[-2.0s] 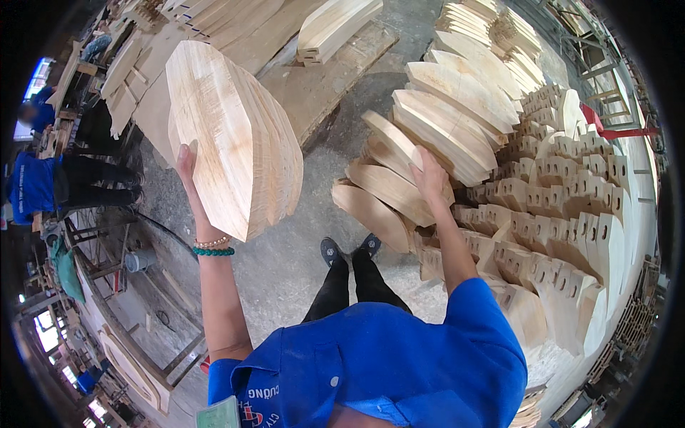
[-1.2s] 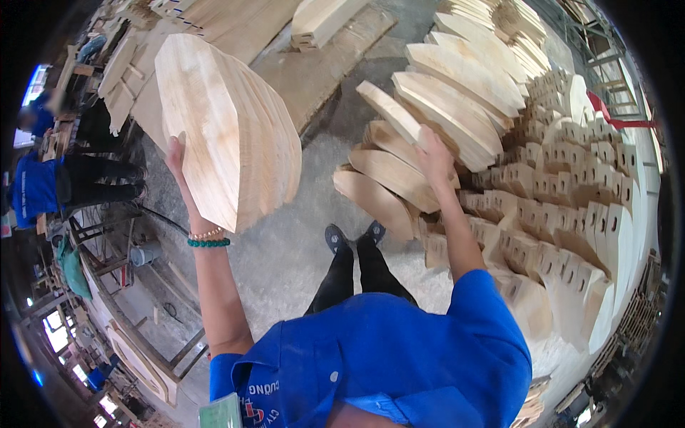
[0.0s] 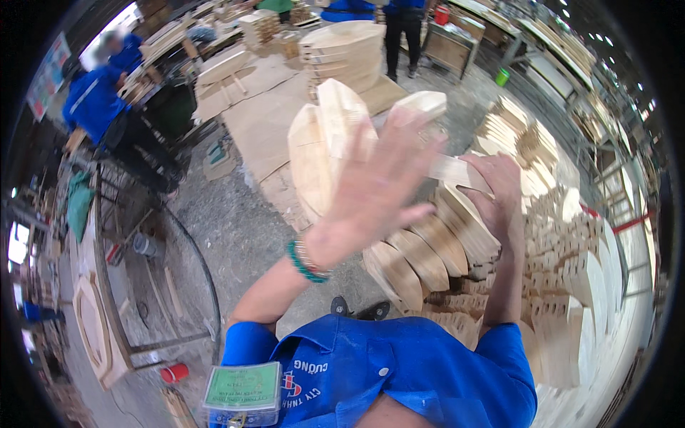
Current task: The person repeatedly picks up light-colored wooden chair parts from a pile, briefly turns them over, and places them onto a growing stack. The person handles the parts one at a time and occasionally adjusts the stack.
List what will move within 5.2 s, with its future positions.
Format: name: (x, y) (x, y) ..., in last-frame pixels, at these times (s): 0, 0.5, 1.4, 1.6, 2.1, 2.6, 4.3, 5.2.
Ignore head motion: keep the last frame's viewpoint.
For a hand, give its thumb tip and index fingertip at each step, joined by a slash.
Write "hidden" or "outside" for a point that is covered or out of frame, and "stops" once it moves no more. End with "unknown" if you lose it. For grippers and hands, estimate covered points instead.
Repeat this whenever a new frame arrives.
light curved wooden chair part: (439, 166) (226, 175) (301, 168) (305, 163) (315, 153) stops
light curved wooden chair part: (441, 238) (441, 238) (441, 238) (441, 238) (441, 238) (433, 243) (436, 235) (437, 223)
left hand: (416, 184)/(419, 125) (226, 161)/(241, 158) (294, 156)/(294, 148) (298, 156)/(296, 144) (292, 159)/(292, 158) stops
right hand: (466, 190)/(467, 159) (464, 169)/(465, 145) (373, 135)/(364, 132) (377, 133)/(360, 133) (462, 235)/(466, 231) (437, 266)/(460, 249) (429, 243)/(436, 228) (440, 234)/(448, 219)

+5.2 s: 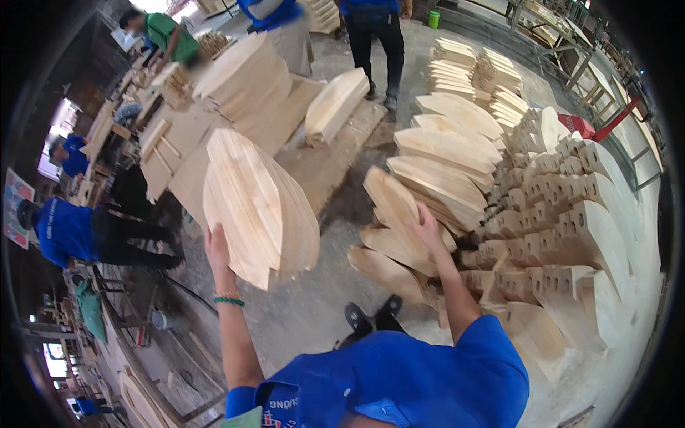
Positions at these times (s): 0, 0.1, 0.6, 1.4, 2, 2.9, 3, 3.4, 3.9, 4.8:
light curved wooden chair part: (398, 211) (384, 201) (360, 188) (239, 195) (244, 189) stops
light curved wooden chair part: (398, 250) (398, 250) (398, 250) (398, 250) (397, 245) (397, 255) (396, 257) (399, 247) (389, 196) (394, 225)
left hand: (219, 224)/(220, 215) (217, 227)/(218, 218) (221, 217)/(220, 208) (218, 189)/(236, 180) (211, 204)/(210, 190) (210, 204)/(208, 193) (212, 202)/(211, 192) (210, 204)/(212, 192) (213, 202)/(220, 197) (225, 189)/(233, 181)
right hand: (405, 221)/(410, 202) (392, 214)/(397, 189) (376, 195)/(383, 162) (346, 153)/(339, 146) (392, 263)/(402, 235) (396, 267)/(396, 241) (396, 267)/(395, 240) (395, 254)/(391, 237) (402, 214)/(401, 196) (401, 227)/(400, 208)

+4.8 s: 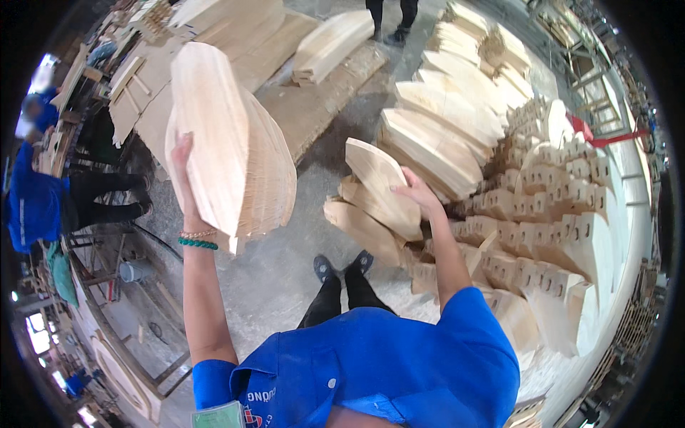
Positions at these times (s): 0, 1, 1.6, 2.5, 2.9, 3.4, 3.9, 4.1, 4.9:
light curved wooden chair part: (383, 187) (127, 274) (184, 177) (169, 164) stops
light curved wooden chair part: (396, 186) (396, 186) (396, 186) (389, 189) (383, 192) (371, 175) (387, 190) (388, 182) (387, 177)
left hand: (188, 138)/(200, 125) (168, 225)/(143, 191) (178, 190)/(173, 175) (172, 201)/(169, 184) (173, 199)/(172, 181) (174, 206)/(167, 188) (176, 193)/(169, 176) (173, 199)/(168, 183) (178, 191)/(170, 176)
right hand: (389, 190)/(390, 168) (164, 134)/(103, 104) (256, 118)/(257, 106) (393, 213)/(418, 196) (384, 209)/(399, 184) (384, 199)/(388, 182) (394, 194)/(397, 183) (398, 193)/(400, 180) (403, 188)/(390, 166)

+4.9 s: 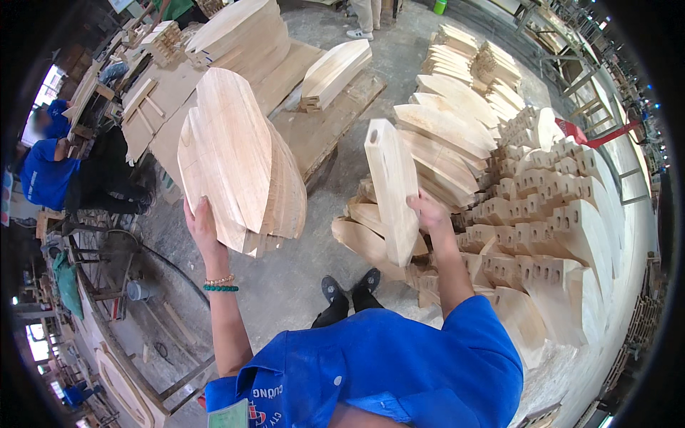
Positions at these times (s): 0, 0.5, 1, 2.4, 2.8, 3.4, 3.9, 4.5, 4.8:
light curved wooden chair part: (393, 190) (374, 146) (168, 128) (193, 164) stops
light curved wooden chair part: (366, 246) (366, 246) (366, 246) (366, 246) (368, 246) (386, 218) (378, 220) (374, 195) (377, 198)
left hand: (203, 197)/(195, 185) (195, 196)/(168, 187) (167, 208)/(139, 186) (172, 191)/(182, 179) (170, 193)/(184, 182) (170, 195)/(181, 184) (173, 196)/(184, 186) stops
right hand: (407, 199)/(395, 181) (401, 149)/(389, 134) (313, 138)/(284, 103) (391, 241)/(403, 226) (375, 267)/(388, 237) (398, 233)/(414, 205) (387, 231)/(394, 215) (388, 218)/(392, 205) (392, 221)/(397, 207)

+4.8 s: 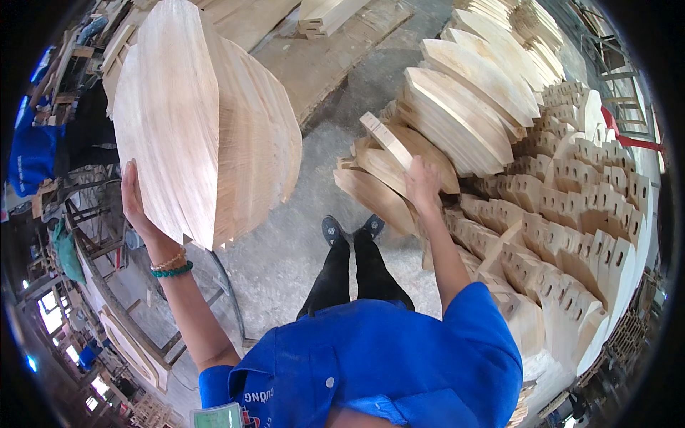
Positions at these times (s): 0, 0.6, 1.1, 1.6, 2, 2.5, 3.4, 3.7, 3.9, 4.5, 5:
light curved wooden chair part: (393, 147) (400, 173) (401, 145) (400, 153) (371, 98) (155, 112) (152, 123) stops
light curved wooden chair part: (462, 110) (462, 110) (462, 110) (462, 110) (462, 110) (462, 110) (462, 110) (462, 110) (475, 114) (429, 133) (402, 157)
left hand: (131, 169)/(147, 151) (132, 159)/(146, 142) (137, 152)/(144, 125) (141, 152)/(143, 124) (146, 147)/(142, 122) (141, 142)/(136, 120) (125, 103)/(155, 84) (123, 106)/(152, 88) (126, 101)/(153, 85) (124, 107)/(145, 90) (129, 95)/(151, 81)
right hand: (408, 176)/(415, 161) (410, 174)/(416, 160) (417, 131)/(391, 139) (420, 146)/(418, 124) (409, 62)/(373, 65) (158, 52)/(202, 12) (305, 78)/(308, 58) (475, 136)/(502, 134) (470, 147)/(510, 133) (422, 160)/(456, 133) (396, 173)/(422, 151)

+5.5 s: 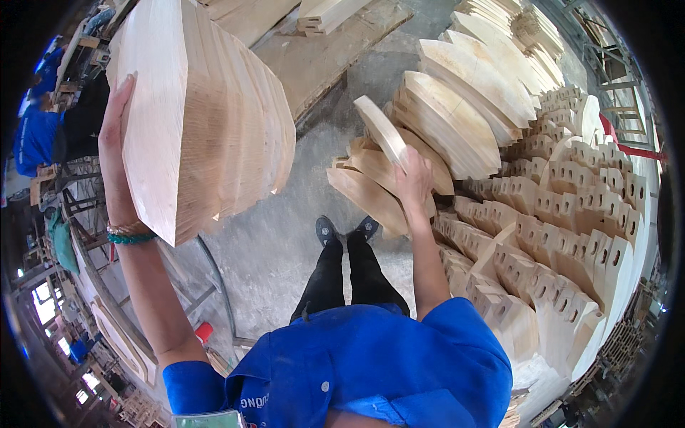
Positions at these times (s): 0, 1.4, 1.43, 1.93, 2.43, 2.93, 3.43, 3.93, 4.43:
light curved wooden chair part: (386, 135) (419, 139) (423, 133) (353, 53) (220, 20) (49, 239) (139, 131) (132, 126) (132, 126)
left hand: (127, 81)/(146, 72) (114, 70)/(130, 52) (109, 70)/(124, 51) unknown
right hand: (394, 165)/(404, 149) (441, 126)/(410, 122) (447, 123)/(415, 119) outside/(333, 10) outside unknown

